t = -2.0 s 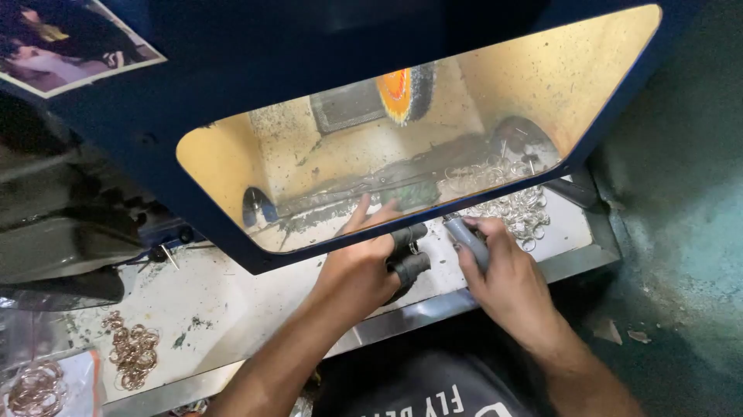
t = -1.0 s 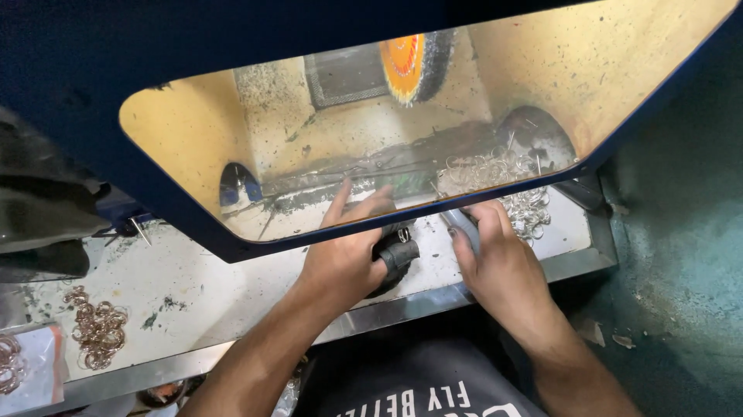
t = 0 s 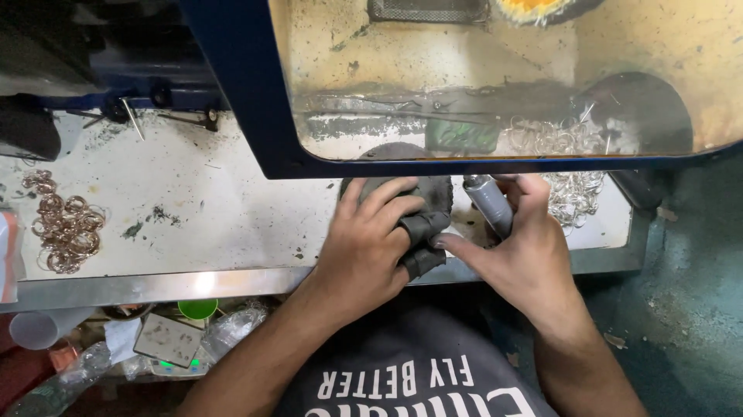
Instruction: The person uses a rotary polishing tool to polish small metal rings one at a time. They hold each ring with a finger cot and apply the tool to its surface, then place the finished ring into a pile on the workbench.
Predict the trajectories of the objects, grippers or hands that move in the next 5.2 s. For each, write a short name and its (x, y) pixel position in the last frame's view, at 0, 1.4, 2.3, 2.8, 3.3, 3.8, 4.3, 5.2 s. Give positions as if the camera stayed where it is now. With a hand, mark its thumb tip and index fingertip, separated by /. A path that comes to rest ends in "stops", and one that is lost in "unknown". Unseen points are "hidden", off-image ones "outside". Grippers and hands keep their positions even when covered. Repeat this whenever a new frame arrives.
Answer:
grey rotary polishing handpiece: (491, 204) (483, 240) stops
left hand: (434, 253)/(402, 249) (418, 248)/(405, 243) (414, 249)/(407, 242) (406, 252)/(402, 248) (407, 249)/(400, 250) (391, 257)/(398, 252) stops
right hand: (442, 245)/(506, 183) (457, 245)/(478, 222) (452, 248)/(475, 222) (451, 251)/(476, 222) (455, 245)/(477, 222) (455, 245)/(474, 224) (454, 252)/(474, 226) (458, 243)/(477, 224)

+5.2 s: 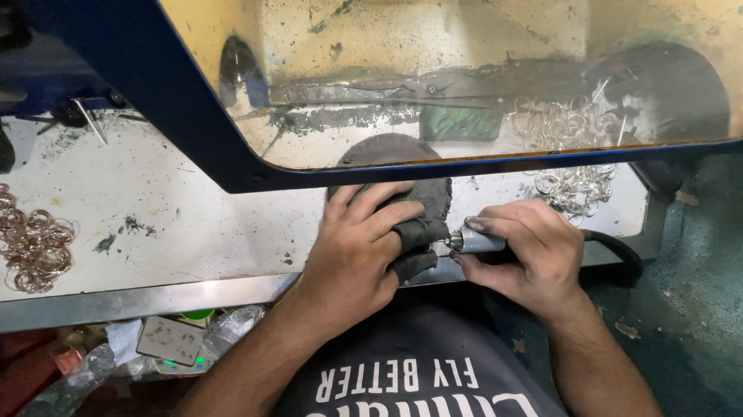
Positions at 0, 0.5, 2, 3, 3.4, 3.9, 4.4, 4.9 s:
left hand: (384, 259)/(391, 259) (382, 262)/(390, 257) (385, 262)/(404, 246) (388, 260)/(398, 251) (388, 260)/(394, 253) (395, 258)/(417, 235) (388, 257)/(391, 256) (392, 256)/(409, 241)

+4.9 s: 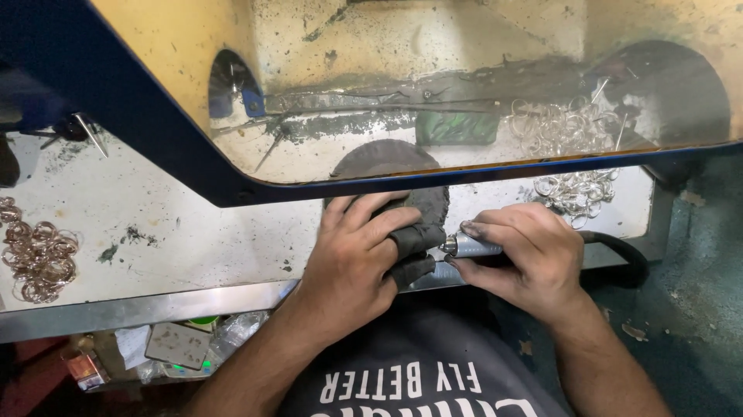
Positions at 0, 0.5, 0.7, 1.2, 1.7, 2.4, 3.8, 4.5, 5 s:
grey rotary polishing handpiece: (477, 244) (481, 246) (480, 247) (479, 248) (482, 248) (480, 248) (558, 234) (499, 213) (507, 198)
small silver ring: (432, 253) (432, 255) (430, 257) (429, 258) (430, 259) (430, 258) (411, 251) stops
left hand: (389, 262)/(405, 247) (388, 263)/(393, 261) (393, 265)/(396, 260) (383, 270)/(394, 262) (388, 263)/(393, 263) (410, 258)/(415, 244) (411, 275)/(396, 221) (411, 277)/(394, 228) (403, 269)/(386, 249)
right hand: (450, 256)/(473, 227) (452, 256)/(476, 227) (453, 255)/(477, 229) (451, 256)/(473, 230) (454, 255)/(475, 230) (453, 257)/(474, 228) (524, 230)/(570, 210) (451, 234)/(508, 188) (459, 228)/(519, 169)

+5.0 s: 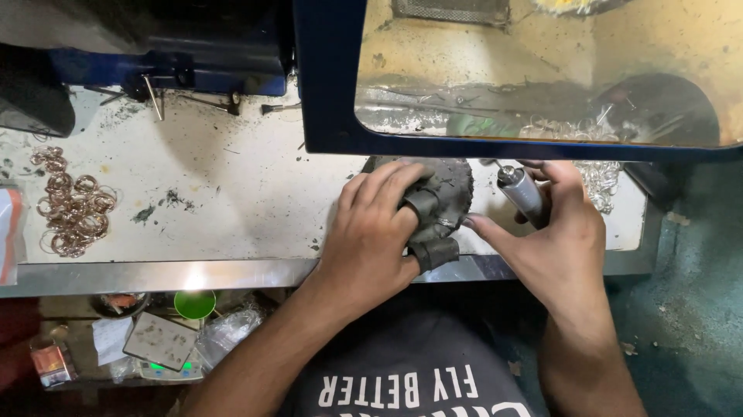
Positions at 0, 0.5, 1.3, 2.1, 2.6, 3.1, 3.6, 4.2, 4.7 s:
grey rotary polishing handpiece: (524, 195) (512, 201) (514, 192) (517, 207) (522, 218) (518, 213) (502, 234) (487, 235) (548, 230)
small silver ring: (455, 221) (452, 223) (449, 218) (453, 232) (445, 233) (448, 234) (436, 225) (440, 227) (429, 230)
left hand: (423, 254)/(410, 233) (422, 253)/(413, 229) (433, 247)/(428, 220) (441, 247)/(438, 228) (418, 246)/(416, 244) (430, 244)/(418, 242) (440, 244)/(419, 235) (431, 238)/(411, 241) (429, 249)/(408, 245)
right hand: (476, 221)/(536, 168) (468, 224)/(516, 166) (461, 219)/(528, 165) (460, 233)/(516, 176) (464, 243)/(523, 182) (466, 240)/(533, 185) (490, 236)/(506, 221) (462, 246)/(482, 223) (521, 233)/(557, 211)

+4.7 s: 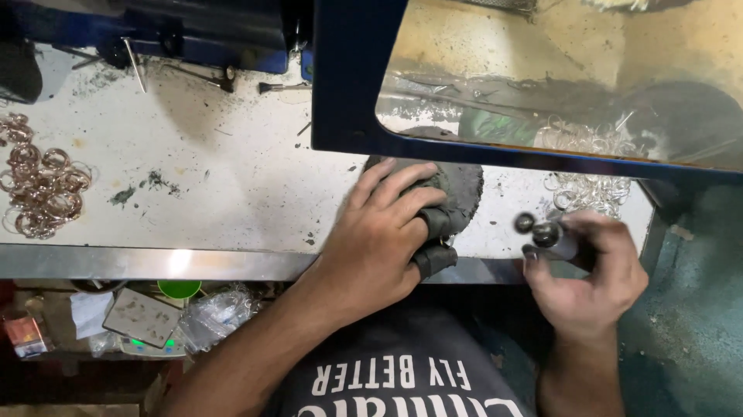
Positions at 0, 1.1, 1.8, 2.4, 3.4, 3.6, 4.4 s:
grey rotary polishing handpiece: (562, 243) (520, 208) (522, 239) (502, 241) (552, 245) (552, 247) (587, 266)
small silver ring: (445, 242) (450, 237) (451, 240) (461, 240) hidden hidden (331, 147)
left hand: (436, 254)/(414, 249) (415, 255)/(417, 247) (419, 249)/(428, 241) (410, 248)/(424, 246) (427, 269)/(410, 249) (311, 241)/(310, 202) (319, 226)/(319, 154)
right hand: (533, 244)/(572, 224) (471, 228)/(520, 174) (517, 245)/(531, 228) (477, 247)/(504, 232) (536, 238)/(566, 233) (537, 237)/(570, 235) (559, 260)/(594, 261)

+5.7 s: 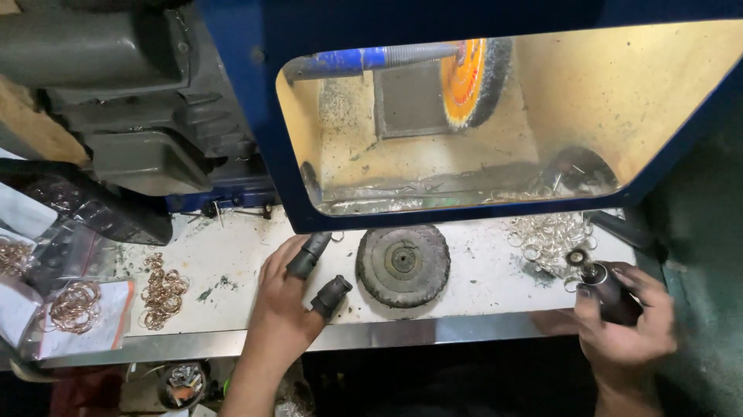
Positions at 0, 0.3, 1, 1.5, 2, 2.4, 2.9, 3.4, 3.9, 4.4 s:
grey rotary polishing handpiece: (611, 294) (639, 287) (623, 293) (616, 286) (617, 278) (467, 271) (460, 269) (482, 264) (496, 255) (502, 240)
small silver ring: (572, 285) (572, 285) (584, 283) (582, 274) (567, 266) (507, 275) (436, 286) stops
left hand: (339, 285)/(316, 236) (334, 277)/(298, 225) (383, 324)/(361, 254) (432, 318)/(431, 292) (428, 317)/(427, 280) (420, 309)/(411, 264) (431, 300)/(414, 281) (430, 296)/(414, 286) (430, 293)/(415, 290) (441, 297)/(418, 283)
right hand: (588, 287)/(626, 274) (616, 287)/(653, 266) (590, 284)/(614, 260) (589, 275)/(609, 256) (572, 270)/(589, 254) (440, 285)/(450, 257) (438, 281)/(445, 246) (453, 286)/(475, 240) (486, 262)/(513, 248) (481, 237)/(507, 223)

